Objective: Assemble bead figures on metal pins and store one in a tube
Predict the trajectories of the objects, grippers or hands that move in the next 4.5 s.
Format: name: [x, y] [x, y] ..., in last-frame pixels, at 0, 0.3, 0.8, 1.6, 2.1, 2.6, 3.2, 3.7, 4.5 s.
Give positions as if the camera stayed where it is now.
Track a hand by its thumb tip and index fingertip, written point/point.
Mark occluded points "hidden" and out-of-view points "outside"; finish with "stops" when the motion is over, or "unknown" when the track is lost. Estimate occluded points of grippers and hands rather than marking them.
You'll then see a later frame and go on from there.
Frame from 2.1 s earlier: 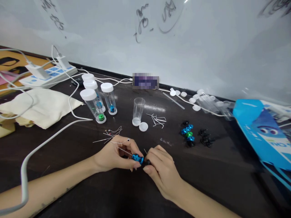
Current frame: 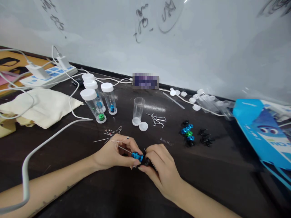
right hand: [144, 167]/[145, 167] [145, 168]/[145, 169] [143, 163]/[144, 163] [144, 165]/[147, 164] [146, 162]/[145, 161] [145, 160]/[145, 158] [144, 163]/[145, 161] [146, 162]/[144, 160] [143, 169]/[145, 166]

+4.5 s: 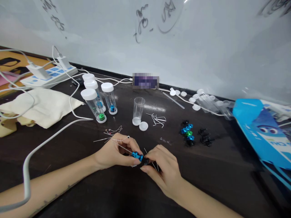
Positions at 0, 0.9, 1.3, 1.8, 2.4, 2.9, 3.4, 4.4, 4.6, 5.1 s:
right hand: [143, 168]/[145, 165] [142, 164]/[145, 163] [144, 163]/[144, 161] [143, 163]/[144, 161] [142, 165]/[144, 161] [146, 160]/[143, 158] [146, 161]/[145, 159] [145, 160]/[143, 156] [144, 164]/[144, 162] [144, 165]/[144, 164]

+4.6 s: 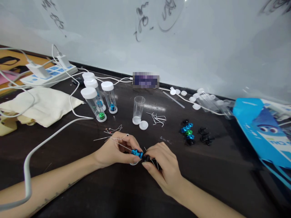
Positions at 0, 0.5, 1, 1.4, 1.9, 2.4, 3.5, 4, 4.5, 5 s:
blue bead figure on a metal pin: [137, 153] [138, 156] [138, 156] [138, 155] [137, 152] [138, 155] [137, 147] [135, 145] [136, 145] [138, 154]
small black bead piece: [146, 158] [146, 160] [146, 160] [147, 160] [145, 157] [146, 159] [147, 148] [144, 147] [143, 147] [148, 158]
left hand: [140, 162]/[139, 154] [139, 163]/[139, 155] [140, 163]/[140, 155] [140, 163]/[140, 155] [139, 162]/[139, 154] [140, 163]/[140, 155] [140, 156]/[139, 148] [140, 152]/[138, 145] [140, 152]/[138, 145] [139, 163]/[140, 153]
right hand: [144, 163]/[144, 161] [144, 164]/[144, 163] [143, 165]/[145, 162] [143, 163]/[144, 161] [143, 160]/[144, 157] [143, 165]/[145, 162] [153, 166]/[147, 146] [157, 166]/[145, 143] [150, 161]/[145, 145] [148, 162]/[147, 162]

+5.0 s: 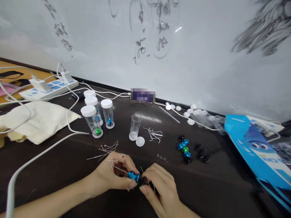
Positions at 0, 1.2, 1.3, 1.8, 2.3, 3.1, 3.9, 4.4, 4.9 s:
blue bead figure on a metal pin: [133, 176] [132, 168] [132, 171] [132, 171] [133, 172] stops
small black bead piece: [143, 181] [141, 172] [142, 176] [140, 175] [141, 176] [142, 179] stops
left hand: [134, 187]/[135, 175] [136, 178]/[134, 169] [136, 181]/[134, 171] [136, 180]/[135, 171] [136, 182]/[135, 172] [135, 186]/[135, 175] stops
right hand: [143, 186]/[142, 186] [152, 187]/[141, 173] [151, 187]/[144, 182] [143, 179]/[139, 171] [143, 180]/[138, 175] [142, 186]/[142, 183] [141, 182]/[140, 179] [141, 182]/[140, 179] [141, 183]/[141, 181]

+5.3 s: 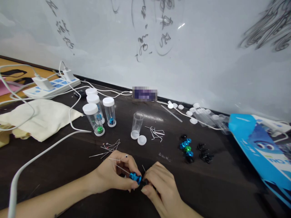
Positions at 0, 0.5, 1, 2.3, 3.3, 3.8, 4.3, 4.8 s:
blue bead figure on a metal pin: [135, 177] [135, 172] [136, 176] [135, 171] stops
small black bead piece: [145, 182] [143, 177] [146, 183] [143, 177] stops
left hand: [137, 189]/[138, 177] [137, 183]/[137, 172] [137, 186]/[138, 175] [136, 183]/[137, 172] [136, 184]/[138, 173] stops
right hand: [147, 189]/[146, 192] [145, 183]/[143, 177] [152, 185]/[145, 188] [143, 183]/[142, 178] stops

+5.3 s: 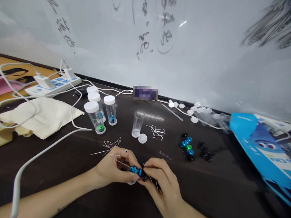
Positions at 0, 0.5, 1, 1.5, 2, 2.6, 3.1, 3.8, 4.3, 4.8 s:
right hand: [144, 178]/[143, 174] [144, 184]/[144, 180] [143, 183]/[143, 180] [143, 182]/[143, 180] [145, 179]/[143, 176] [143, 182]/[143, 178] [143, 184]/[143, 180] [144, 182]/[143, 179] stops

